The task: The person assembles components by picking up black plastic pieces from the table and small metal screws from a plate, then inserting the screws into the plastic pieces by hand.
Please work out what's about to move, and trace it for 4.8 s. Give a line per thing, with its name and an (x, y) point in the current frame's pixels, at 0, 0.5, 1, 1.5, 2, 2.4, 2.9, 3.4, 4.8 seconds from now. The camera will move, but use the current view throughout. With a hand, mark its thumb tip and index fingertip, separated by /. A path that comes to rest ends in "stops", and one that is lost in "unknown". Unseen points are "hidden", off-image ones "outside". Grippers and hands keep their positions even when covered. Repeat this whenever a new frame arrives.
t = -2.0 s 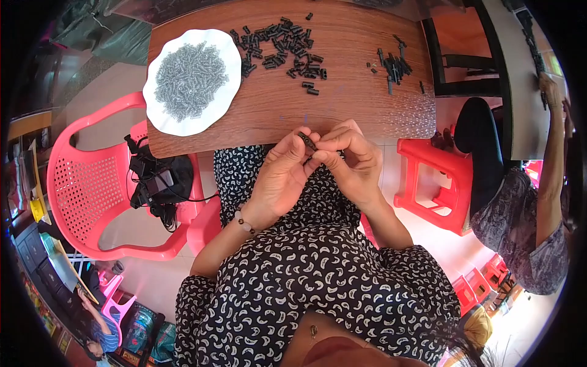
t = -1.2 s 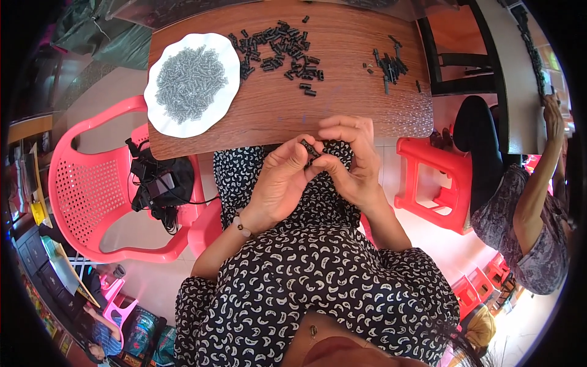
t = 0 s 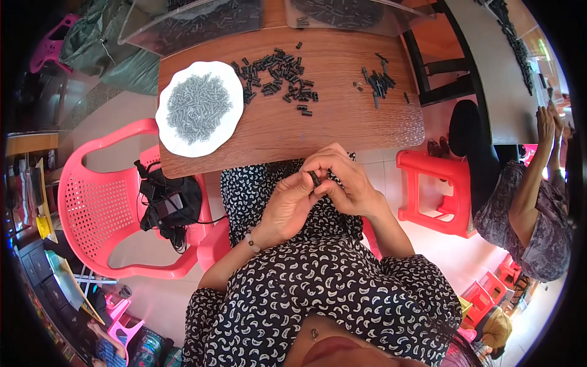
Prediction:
black plastic assembly: (314, 179) (319, 179) (371, 118) (351, 121) (348, 122) (350, 125) outside hidden hidden
left hand: (303, 175)/(320, 175) (309, 179)/(323, 175) (296, 150)/(296, 172) (278, 144)/(276, 164) (253, 129)/(257, 143) (252, 131)/(257, 145) (252, 132)/(258, 145) (253, 133)/(261, 146) (288, 149)/(288, 139)
right hand: (315, 187)/(310, 166) (316, 183)/(314, 170) (378, 129)/(367, 106) (361, 130)/(346, 105) (350, 136)/(345, 105) (356, 136)/(344, 109) outside (341, 33)/(340, 26) (295, 148)/(293, 139)

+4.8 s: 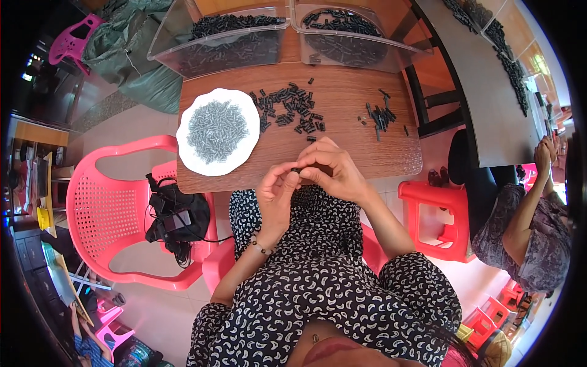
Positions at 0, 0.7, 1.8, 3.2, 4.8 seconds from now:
black plastic sleeve: (296, 171) (282, 179) hidden (275, 170) (282, 181)
small metal spring: hidden (252, 120) (236, 122) (275, 171) hidden
left hand: (297, 175)/(298, 166) (277, 178)/(285, 169) unknown
right hand: (304, 175)/(302, 166) (256, 124)/(251, 119) (243, 122)/(240, 119) (284, 171)/(278, 163) (323, 79)/(320, 74)

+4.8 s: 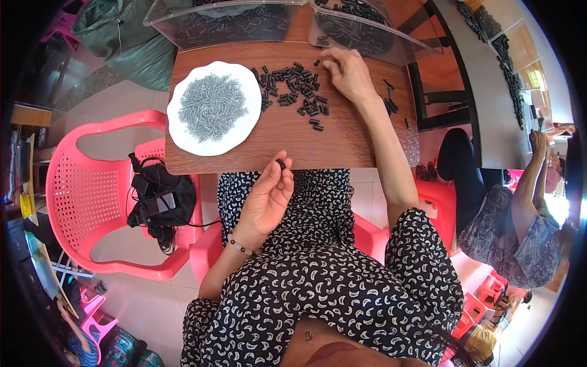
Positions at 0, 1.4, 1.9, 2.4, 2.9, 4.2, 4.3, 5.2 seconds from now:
black plastic sleeve: (281, 164) (293, 160) (296, 161) (298, 164) (298, 164) (303, 170) (303, 170) (307, 174)
small black plastic insert: (317, 62) (315, 155) (315, 166) (313, 168) (315, 168) (315, 174) (316, 174) (317, 179)
left hand: (272, 166)/(281, 153) (284, 163)/(294, 153) (287, 165)/(295, 153) (290, 167)/(298, 158) (291, 166)/(299, 160) (294, 173)/(304, 164) (294, 172)/(304, 163) (297, 175)/(309, 167)
right hand: (330, 62)/(326, 56) (319, 162)/(316, 152) (318, 175)/(318, 168) (314, 176)/(314, 169) (315, 177)/(315, 170) (312, 183)/(315, 177) (313, 183)/(315, 177) (314, 189)/(318, 183)

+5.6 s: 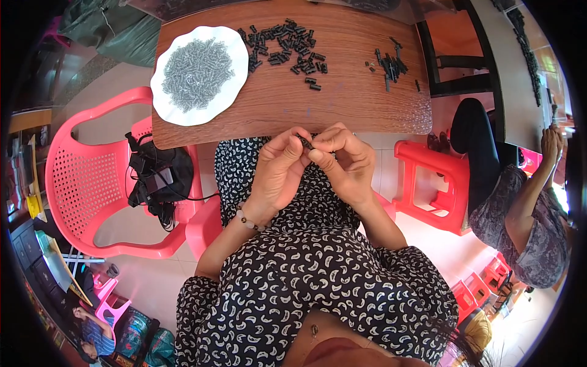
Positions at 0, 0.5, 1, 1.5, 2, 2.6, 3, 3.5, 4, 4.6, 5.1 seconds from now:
black plastic sleeve: (303, 140) (303, 142) (306, 146) (306, 149) (312, 150) (313, 150) (312, 151) (313, 153) (306, 139) (306, 139) (334, 79)
small black plastic insert: (309, 146) (309, 148) (310, 151) (310, 154) (316, 155) (316, 155) (316, 156) (316, 156) (311, 142) (312, 142) (340, 82)
left hand: (292, 138)/(306, 135) (292, 140)/(306, 137) (293, 145)/(309, 138) (292, 147)/(307, 139) (296, 146)/(313, 149) (300, 149)/(312, 148) (300, 151)/(312, 150) (303, 154)/(314, 151) (295, 145)/(307, 138) (293, 142)/(306, 133) (273, 117)/(287, 107)
right hand: (310, 156)/(316, 150) (308, 155)/(319, 149) (311, 157)/(310, 127) (309, 160)/(304, 136) (315, 165)/(311, 139) (312, 165)/(304, 137) (311, 167)/(302, 142) (309, 165)/(303, 144) (314, 163)/(319, 131) (309, 151)/(318, 138) (343, 85)/(352, 77)

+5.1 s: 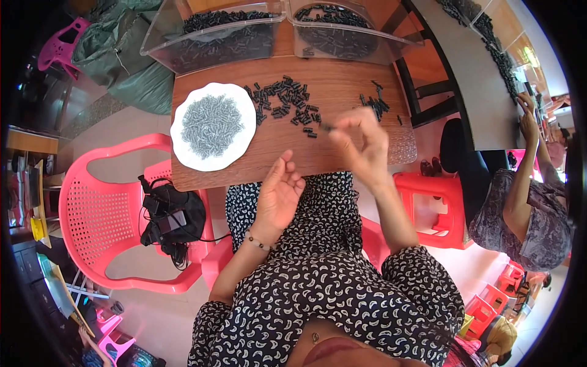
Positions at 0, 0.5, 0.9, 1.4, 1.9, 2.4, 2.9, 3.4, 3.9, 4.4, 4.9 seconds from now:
black plastic sleeve: hidden hidden hidden (317, 112) (311, 131) (290, 153) (245, 149) (246, 144) (242, 147) (231, 145) (213, 131)
left hand: (279, 162)/(290, 153) (279, 155)/(289, 143) (281, 155)/(290, 142) (283, 155)/(290, 140) (295, 157)/(294, 138) (296, 161)/(289, 142) (244, 152)/(252, 141) (244, 149)/(246, 134) (232, 151)/(238, 143) (224, 151)/(229, 143) (204, 136)/(210, 129)
right hand: (334, 131)/(341, 124) (360, 16)/(365, 8) (330, 99)/(329, 97) (319, 106)/(321, 104) (318, 130)/(313, 129) (298, 150)/(294, 149) (261, 118)/(260, 114) (240, 104)/(238, 101) (239, 115)/(233, 114) (234, 112)/(231, 109) (225, 113)/(227, 112)

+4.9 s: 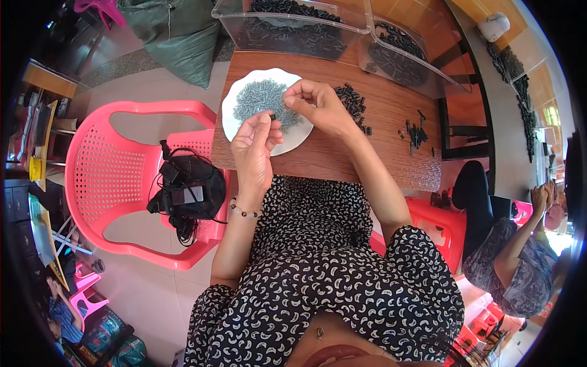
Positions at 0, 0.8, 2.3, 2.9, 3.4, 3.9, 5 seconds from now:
small metal spring: (283, 99) (284, 113) (283, 110) (282, 111) (305, 118) (293, 114) (286, 109)
left hand: (263, 118)/(269, 114) (288, 121)/(284, 125) (282, 115)/(284, 119) (281, 113)/(285, 119) (279, 114)/(277, 112) (282, 115)/(275, 123) (284, 115)/(280, 112)
right hand: (287, 102)/(288, 101) (287, 111)/(290, 113) (285, 108)/(285, 111) (285, 110)/(286, 111) (305, 121)/(306, 114) (302, 113)/(302, 110) (292, 107)/(293, 111)

